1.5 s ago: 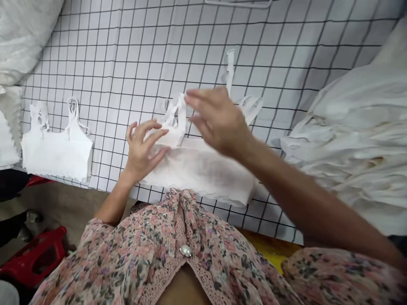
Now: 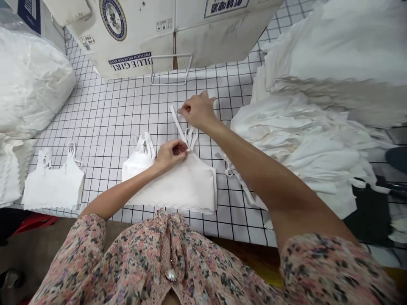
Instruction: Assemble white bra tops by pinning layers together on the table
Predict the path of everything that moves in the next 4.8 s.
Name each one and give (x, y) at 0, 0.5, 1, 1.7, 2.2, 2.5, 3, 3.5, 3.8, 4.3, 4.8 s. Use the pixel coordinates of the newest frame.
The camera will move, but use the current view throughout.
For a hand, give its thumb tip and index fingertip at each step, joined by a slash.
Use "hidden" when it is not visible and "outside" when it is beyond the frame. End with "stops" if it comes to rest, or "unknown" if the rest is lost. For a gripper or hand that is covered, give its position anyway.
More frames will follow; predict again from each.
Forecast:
left hand: (185, 154)/(185, 152) (170, 114)/(174, 126) (196, 116)/(188, 129) (191, 165)/(188, 162) (192, 177)/(190, 177) (193, 177)/(192, 180) stops
right hand: (179, 111)/(182, 118) (174, 106)/(177, 112) (189, 125)/(196, 134) (201, 154)/(203, 157) (195, 172)/(198, 174) (191, 179)/(195, 180) stops

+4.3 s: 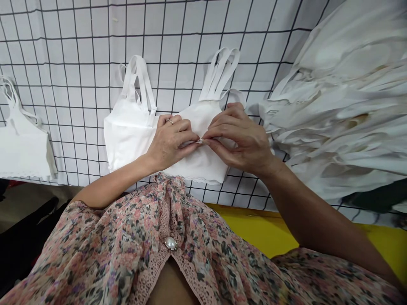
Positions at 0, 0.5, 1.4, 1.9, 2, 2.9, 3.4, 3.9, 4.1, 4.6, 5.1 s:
right hand: (201, 141)/(203, 143) (199, 143)/(203, 143) (204, 139)/(206, 141) (204, 148)/(199, 150) (204, 149)/(200, 152) (205, 142)/(203, 147) (208, 140)/(206, 146) (196, 131)/(203, 137) (201, 133)/(204, 143) (200, 132)/(200, 136) (198, 130)/(199, 138)

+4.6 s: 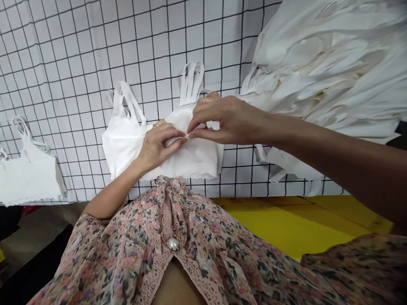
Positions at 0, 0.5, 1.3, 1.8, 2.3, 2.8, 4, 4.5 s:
left hand: (187, 138)/(184, 141) (186, 139)/(183, 142) (184, 136)/(184, 138) (182, 133)/(184, 134) (183, 132)/(181, 131) (182, 132)/(180, 124) (138, 154)/(114, 133) (123, 150)/(113, 126)
right hand: (187, 134)/(189, 138) (186, 133)/(189, 140) (193, 117)/(200, 116) (188, 106)/(200, 104) (201, 122)/(192, 99) (216, 114)/(205, 100) (177, 153)/(186, 126) outside

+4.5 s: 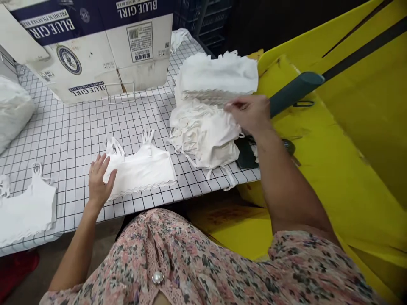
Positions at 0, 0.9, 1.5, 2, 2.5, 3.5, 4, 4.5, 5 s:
white bra top: (213, 127) (177, 109) (134, 104) (150, 113) (146, 99) (141, 106) (133, 107) (126, 106) (149, 98)
left hand: (116, 169)/(111, 156) (169, 81)/(170, 88) (113, 84)/(119, 84) (127, 89)/(126, 103) (116, 99)/(117, 100) (102, 117)/(101, 114) (96, 119)/(93, 118) (121, 90)/(125, 96) (136, 84)/(128, 90)
right hand: (223, 107)/(226, 108) outside (140, 119)/(141, 95) (130, 62)/(139, 76) (152, 76)/(150, 69) (167, 89)/(164, 84) (151, 102)/(158, 94) (112, 85)/(122, 80) (131, 87)/(138, 81)

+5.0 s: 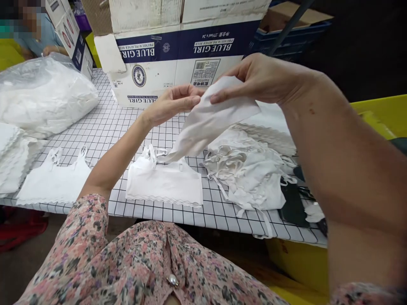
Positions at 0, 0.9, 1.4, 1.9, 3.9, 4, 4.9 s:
white bra top: (213, 117) (206, 106) (202, 110) (189, 114) hidden (180, 61) (170, 170)
left hand: (205, 102)/(196, 105) (160, 99)/(156, 103) (177, 102)/(172, 104) (161, 87)/(156, 89) unknown

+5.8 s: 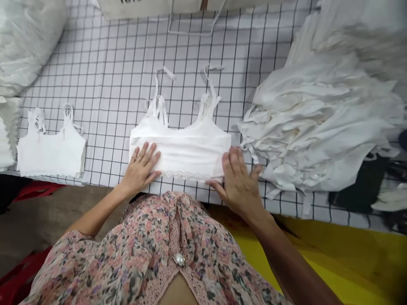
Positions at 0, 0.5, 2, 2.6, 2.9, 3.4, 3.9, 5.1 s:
left hand: (157, 169)/(161, 151) (153, 77)/(151, 75) (166, 120)/(175, 134) (164, 108)/(174, 125) (160, 135)/(163, 146) (161, 142)/(161, 147) (161, 147)/(155, 145) (161, 146)/(161, 149)
right hand: (209, 177)/(225, 149) (178, 83)/(177, 89) (158, 167)/(162, 168) (154, 163)/(160, 161) (159, 140)/(163, 138) (160, 144)/(159, 144) (165, 134)/(166, 137) (157, 145)/(162, 147)

